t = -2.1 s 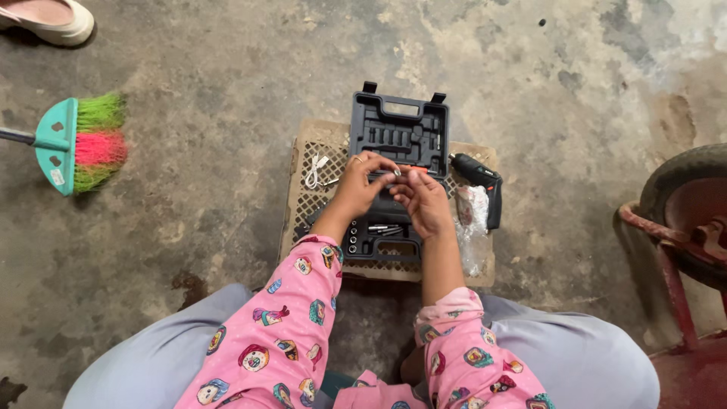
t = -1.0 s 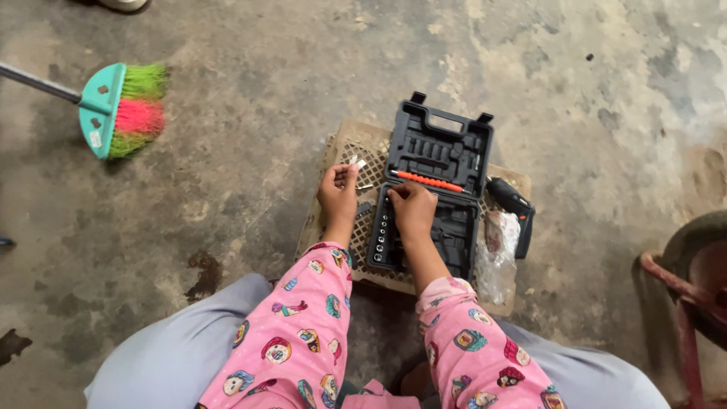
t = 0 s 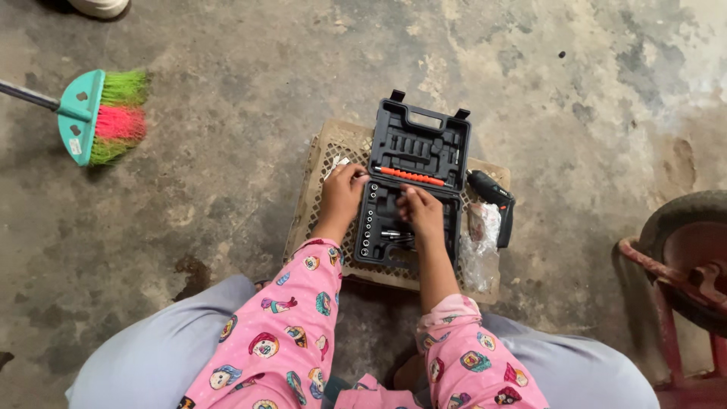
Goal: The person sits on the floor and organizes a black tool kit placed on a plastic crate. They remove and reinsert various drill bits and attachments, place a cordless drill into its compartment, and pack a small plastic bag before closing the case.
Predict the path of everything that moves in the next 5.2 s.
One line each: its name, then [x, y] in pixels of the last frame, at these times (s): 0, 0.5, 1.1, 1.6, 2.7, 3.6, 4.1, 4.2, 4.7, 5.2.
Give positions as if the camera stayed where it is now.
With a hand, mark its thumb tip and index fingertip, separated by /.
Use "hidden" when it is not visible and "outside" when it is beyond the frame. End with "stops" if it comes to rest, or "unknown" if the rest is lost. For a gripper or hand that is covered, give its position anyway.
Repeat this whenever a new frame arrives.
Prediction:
black bit holder strip: hidden hidden hidden hidden [333, 263] [322, 235] [321, 227] [308, 219] [322, 228] [316, 215]
short silver adapter bit: hidden [389, 188] [478, 165] [458, 151] [454, 165] [454, 159] stops
left hand: [367, 177]/[364, 171] [384, 179]/[383, 174] [371, 175]/[367, 176] [363, 159]/[365, 164] [297, 168]/[298, 173] [333, 243]/[313, 226] [324, 237]/[316, 224] [315, 225]/[305, 215] [306, 206]/[320, 214] [329, 204]/[330, 202]
right hand: [409, 189]/[401, 185] [397, 199]/[392, 195] [487, 157]/[485, 157] [459, 148]/[460, 143] [455, 168]/[467, 160] [340, 233]/[343, 225] [334, 246]/[342, 236] [338, 250]/[341, 234] [342, 208]/[345, 198] [332, 211]/[343, 199]

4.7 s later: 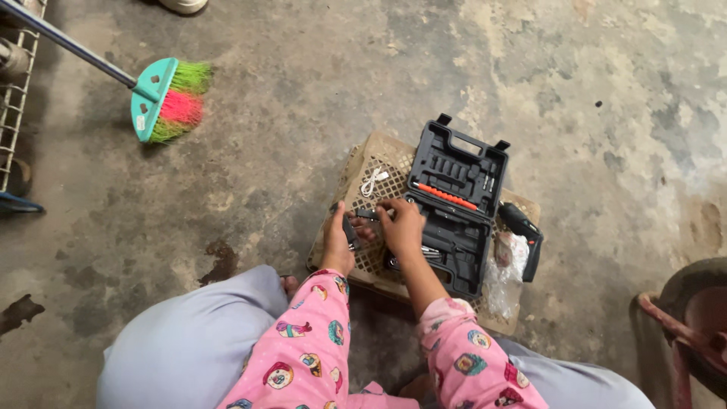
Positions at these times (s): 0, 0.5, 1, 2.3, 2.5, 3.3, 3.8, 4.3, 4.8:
black bit holder strip: [369, 214] [376, 211] [379, 207] [587, 179] [592, 180] [579, 226] [577, 229] [566, 227] [565, 218]
black bit holder strip: [349, 231] [345, 217] [348, 211] [463, 230] [472, 231] [473, 249] [468, 251] [466, 253] [461, 248]
small screwdriver bit: hidden hidden hidden [575, 209] [576, 217] [591, 228] [555, 244] [549, 239] [540, 245]
left hand: [339, 207]/[351, 216] [362, 208]/[363, 206] [368, 202]/[371, 197] [516, 212]/[527, 184] [539, 226]/[540, 192] [538, 248]/[534, 242] [529, 245]/[532, 243] [529, 246]/[529, 246] [525, 240]/[523, 240]
right hand: [373, 214]/[377, 205] [365, 214]/[377, 204] [452, 229]/[450, 223] [589, 213]/[591, 198] [592, 217]/[594, 195] [604, 234]/[600, 218] [570, 252]/[593, 237] [553, 249]/[574, 241] [561, 242]/[557, 228]

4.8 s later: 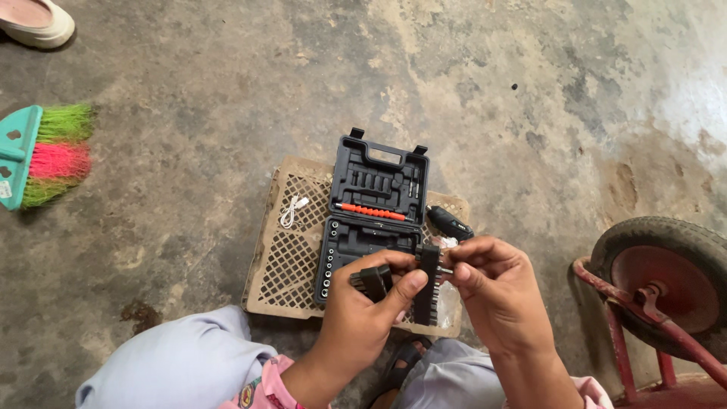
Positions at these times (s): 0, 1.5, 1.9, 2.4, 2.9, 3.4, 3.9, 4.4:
black bit holder strip: [427, 284] [419, 264] [436, 268] [440, 270] [454, 277] [453, 278] [457, 285] [448, 268]
black bit holder strip: [374, 282] [370, 270] [398, 292] [395, 293] [407, 310] [405, 311] [406, 321] [403, 316]
left hand: [423, 278]/[424, 273] [416, 259]/[406, 222] [424, 279]/[435, 234] [430, 284]/[436, 234] [453, 313]/[454, 249] [452, 317]/[454, 258] [455, 332]/[455, 267] [449, 315]/[447, 256]
right hand: [463, 267]/[459, 251] [433, 253]/[417, 237] [446, 251]/[434, 256] [452, 249]/[442, 245] [464, 257]/[458, 249] [467, 260]/[461, 246] [466, 267]/[461, 252] [465, 257]/[458, 240]

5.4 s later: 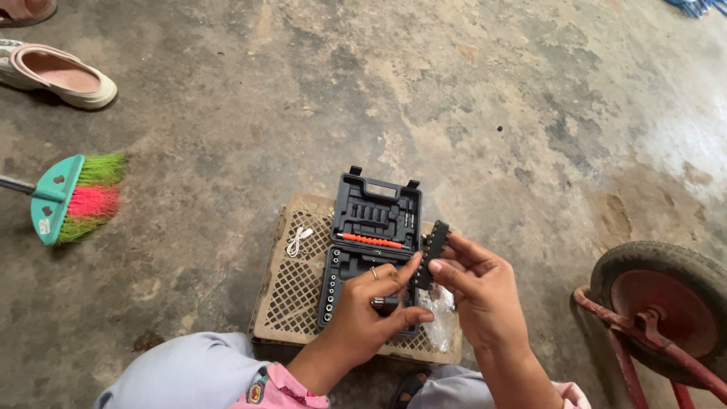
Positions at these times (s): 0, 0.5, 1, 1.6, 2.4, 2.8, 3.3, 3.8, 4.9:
black bit holder strip: [432, 254] [433, 260] [434, 250] [436, 252] [440, 244] [437, 248] [436, 256] [421, 278] [414, 291]
black bit holder strip: [385, 304] [387, 312] [379, 307] [380, 313] [375, 319] [374, 311] [373, 307] [378, 310] [375, 305]
left hand: [432, 320]/[420, 253] [432, 340]/[428, 265] [426, 321]/[415, 254] [429, 338]/[425, 269] [421, 325]/[416, 267] [423, 326]/[419, 276] [422, 329]/[421, 271] [426, 336]/[422, 265] [420, 338]/[416, 260]
right hand: [437, 264]/[439, 233] [436, 269]/[442, 240] [435, 265]/[445, 227] [436, 269]/[450, 238] [435, 269]/[459, 222] [432, 272]/[456, 225] [425, 278]/[446, 231] [427, 270]/[428, 254] [425, 271]/[416, 272]

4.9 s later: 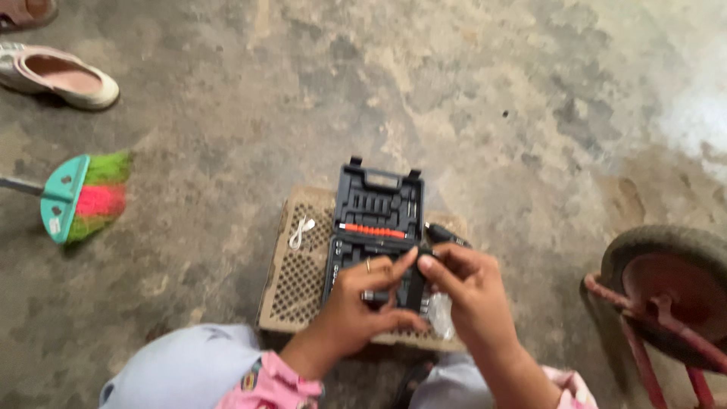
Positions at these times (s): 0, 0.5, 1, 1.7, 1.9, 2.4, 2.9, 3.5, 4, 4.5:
black bit holder strip: [416, 282] [362, 268] [356, 264] [363, 273] [333, 268] [302, 262] [316, 262] [312, 265] stops
black bit holder strip: [376, 297] [343, 261] [353, 267] [363, 278] [331, 270] [302, 265] [320, 264] hidden hidden [329, 263]
left hand: [422, 329]/[417, 251] [299, 224]/[364, 217] [313, 239]/[382, 226] [363, 235]/[368, 243] [336, 238]/[337, 244] [312, 254]/[305, 254] [328, 260]/[318, 254] [349, 245]/[352, 242] [341, 243]/[358, 254] [371, 274]/[371, 268]
right hand: [426, 262]/[418, 263] [396, 275]/[402, 264] [367, 285]/[379, 264] [378, 263]/[379, 270] [365, 245]/[364, 251] [383, 282]/[392, 284] [364, 284]/[385, 287] [388, 267]/[392, 263] [368, 286]/[372, 278] [377, 265]/[379, 259]

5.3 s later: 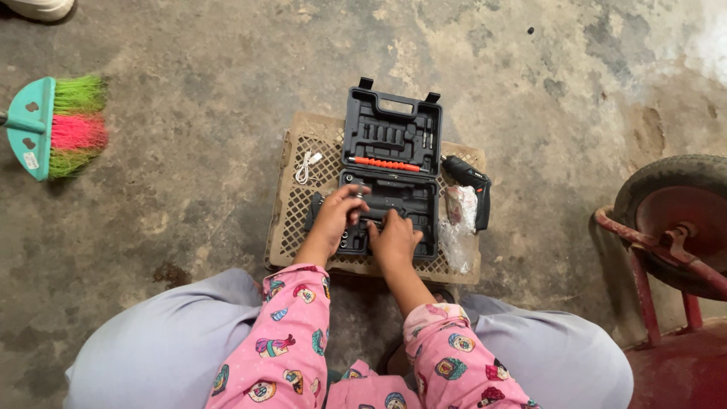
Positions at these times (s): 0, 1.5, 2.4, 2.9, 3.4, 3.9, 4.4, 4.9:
thin drill bit: hidden [397, 211] [372, 162] [368, 153] stops
thin drill bit: hidden hidden hidden hidden hidden [325, 181] [405, 156] [405, 157]
left hand: [359, 201]/[367, 191] [351, 213]/[339, 194] [352, 184]/[343, 179] [349, 182]/[343, 175] [314, 157]/[330, 152] stops
right hand: [371, 226]/[384, 225] [407, 211]/[409, 211] [373, 168]/[380, 162] [369, 160]/[374, 160] [375, 147]/[374, 152] [332, 185]/[333, 176] [403, 161]/[410, 162] [407, 165]/[411, 163]

